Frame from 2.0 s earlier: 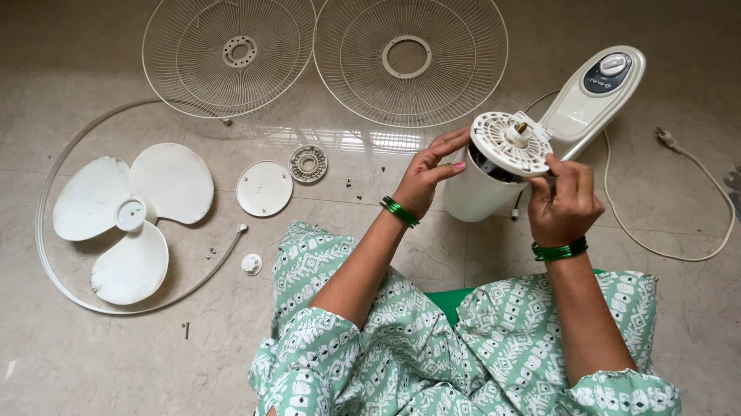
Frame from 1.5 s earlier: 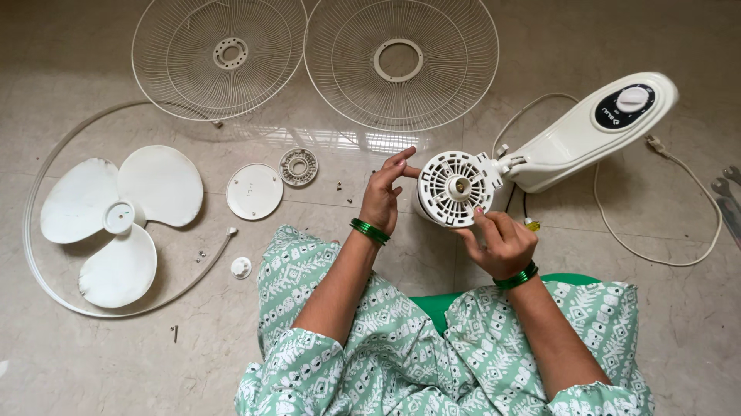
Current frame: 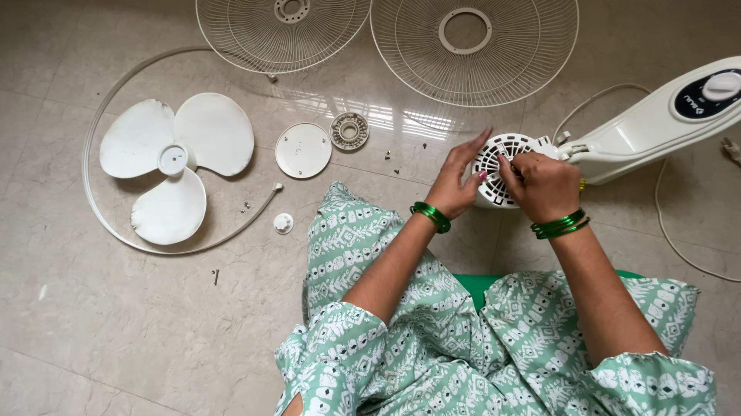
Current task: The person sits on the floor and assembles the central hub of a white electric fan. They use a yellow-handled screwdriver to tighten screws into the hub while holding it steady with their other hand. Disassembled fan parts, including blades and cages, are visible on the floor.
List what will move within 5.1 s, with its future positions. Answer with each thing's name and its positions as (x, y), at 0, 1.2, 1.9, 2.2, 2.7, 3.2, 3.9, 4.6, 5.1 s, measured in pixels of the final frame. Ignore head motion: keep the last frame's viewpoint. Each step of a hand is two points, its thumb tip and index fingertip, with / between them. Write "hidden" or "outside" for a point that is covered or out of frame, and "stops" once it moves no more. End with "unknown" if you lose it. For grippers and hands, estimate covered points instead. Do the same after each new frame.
white fan body with motor hub and stand: (602, 154) (592, 152) (562, 171) (561, 173) (572, 174) (573, 174) (579, 176) (597, 172) (589, 182)
yellow-handled screwdriver: (580, 184) hidden hidden hidden hidden hidden (595, 282) (611, 267) (588, 223)
left hand: (484, 176)/(489, 129) (501, 255)/(507, 163) (488, 221)/(499, 206) (490, 224)/(500, 207) (517, 262)/(529, 210) (516, 213)/(519, 204) (527, 218)/(515, 214) (512, 260)/(528, 233) (484, 213)/(498, 210)
right hand: (501, 160)/(517, 177) (525, 178)/(536, 194) (523, 231)/(534, 251) (527, 239)/(538, 258) (531, 240)/(540, 260) (523, 248)/(532, 265) (523, 250)/(530, 269) (535, 228)/(541, 244) (499, 194)/(513, 208)

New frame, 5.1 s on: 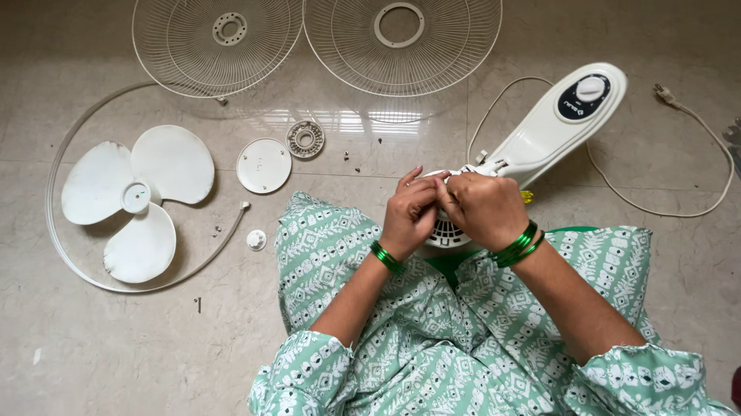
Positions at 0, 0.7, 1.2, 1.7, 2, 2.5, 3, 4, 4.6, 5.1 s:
white fan body with motor hub and stand: (521, 156) (517, 168) (513, 153) (514, 154) (519, 146) (517, 147) (505, 141) (499, 134) (503, 131) (503, 129)
yellow-handled screwdriver: (526, 196) hidden hidden hidden (546, 182) (540, 181) hidden hidden hidden hidden
left hand: (432, 203)/(445, 197) (408, 195)/(435, 183) (406, 191)/(426, 176) (398, 193)/(424, 169) (398, 195)/(427, 178) (406, 192)/(421, 186) (417, 192)/(429, 190) (418, 193)/(434, 189) (419, 200)/(431, 188) (425, 201)/(435, 194)
right hand: (438, 184)/(455, 195) (434, 221)/(461, 164) (509, 185)/(536, 158) (544, 140)/(566, 132) (549, 138)/(576, 126) (545, 139)/(569, 127) (507, 165)/(524, 147) (453, 215)/(467, 168) (455, 215)/(473, 166) (453, 225)/(464, 161)

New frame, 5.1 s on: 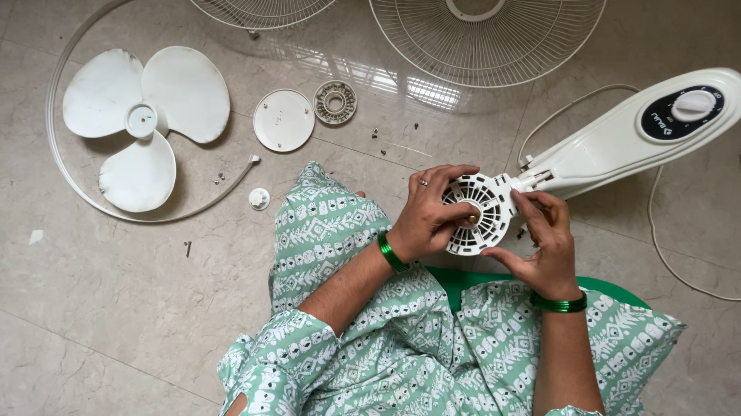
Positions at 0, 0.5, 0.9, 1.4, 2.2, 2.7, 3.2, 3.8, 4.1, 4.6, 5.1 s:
white fan body with motor hub and stand: (572, 170) (572, 169) (571, 172) (569, 165) (564, 157) (564, 156) (564, 158) (560, 156) stops
left hand: (461, 223)/(475, 218) (463, 218)/(474, 220) (466, 204)/(481, 205) (450, 210)/(452, 167) (469, 243)/(455, 164) (465, 243)/(457, 159) (467, 246)/(457, 164) (462, 218)/(462, 161) (475, 234)/(483, 188) (476, 219)/(478, 188) (469, 212)/(474, 202)
right hand: (482, 254)/(515, 191) (491, 230)/(518, 190) (473, 210)/(477, 190) (474, 206)/(476, 196) (481, 195)/(486, 187) (483, 197)/(485, 186) (482, 198)/(486, 190) (483, 199)/(486, 191) (484, 202)/(490, 194) (479, 203)/(486, 195) (481, 203)/(483, 195)

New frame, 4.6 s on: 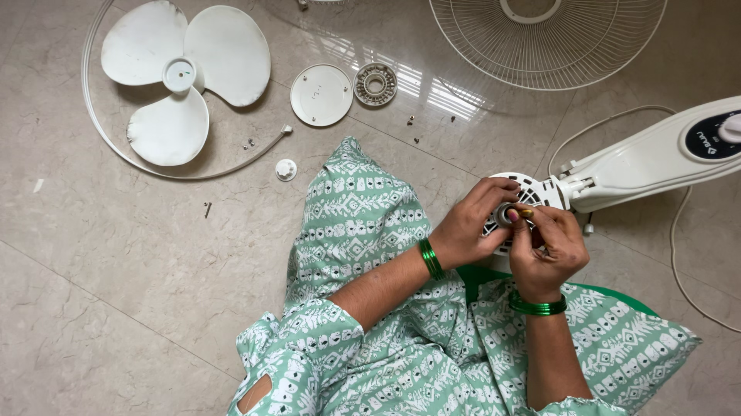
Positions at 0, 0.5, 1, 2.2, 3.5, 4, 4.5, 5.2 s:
left hand: (509, 227)/(517, 196) (503, 219)/(510, 210) (501, 218)/(510, 212) (499, 219)/(508, 216) stops
right hand: (514, 211)/(524, 204) (517, 212)/(522, 204) (563, 225)/(572, 221) (522, 235)/(554, 198) (526, 235)/(552, 199) (524, 235)/(552, 199) (526, 234)/(552, 197) (522, 237)/(548, 195)

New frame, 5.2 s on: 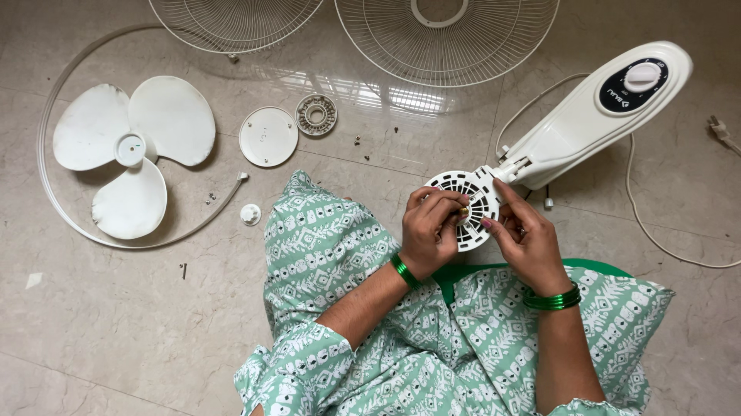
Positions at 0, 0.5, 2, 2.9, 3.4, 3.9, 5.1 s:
right hand: (483, 225)/(495, 179) (480, 224)/(494, 177) (496, 217)/(504, 187) stops

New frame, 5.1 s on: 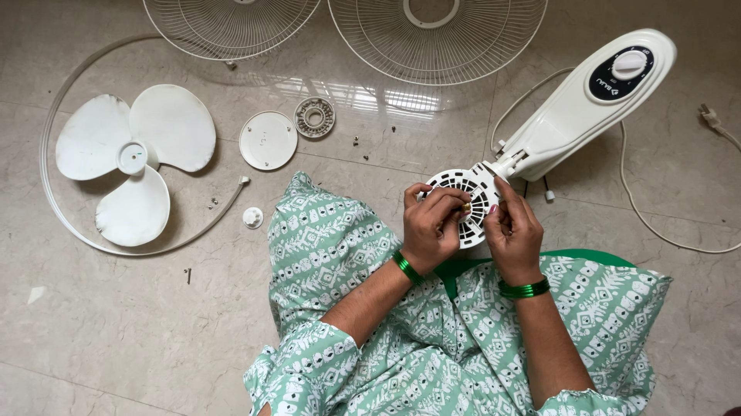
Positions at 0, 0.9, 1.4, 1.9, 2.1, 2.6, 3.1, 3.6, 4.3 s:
yellow-handled screwdriver: hidden hidden hidden hidden hidden hidden (564, 240) (541, 247) (508, 261)
left hand: (456, 210)/(462, 210) (453, 209)/(462, 204) (455, 212)/(464, 186) (443, 219)/(450, 182) (468, 215)/(462, 189) (464, 213)/(466, 207) (460, 209)/(465, 208) stops
right hand: (493, 209)/(499, 177) (466, 211)/(465, 194) (473, 205)/(470, 192) (476, 203)/(472, 191) (472, 205)/(469, 192) (468, 208)/(466, 195) (602, 186)/(579, 186) (545, 190)/(539, 193) (490, 219)/(503, 198)

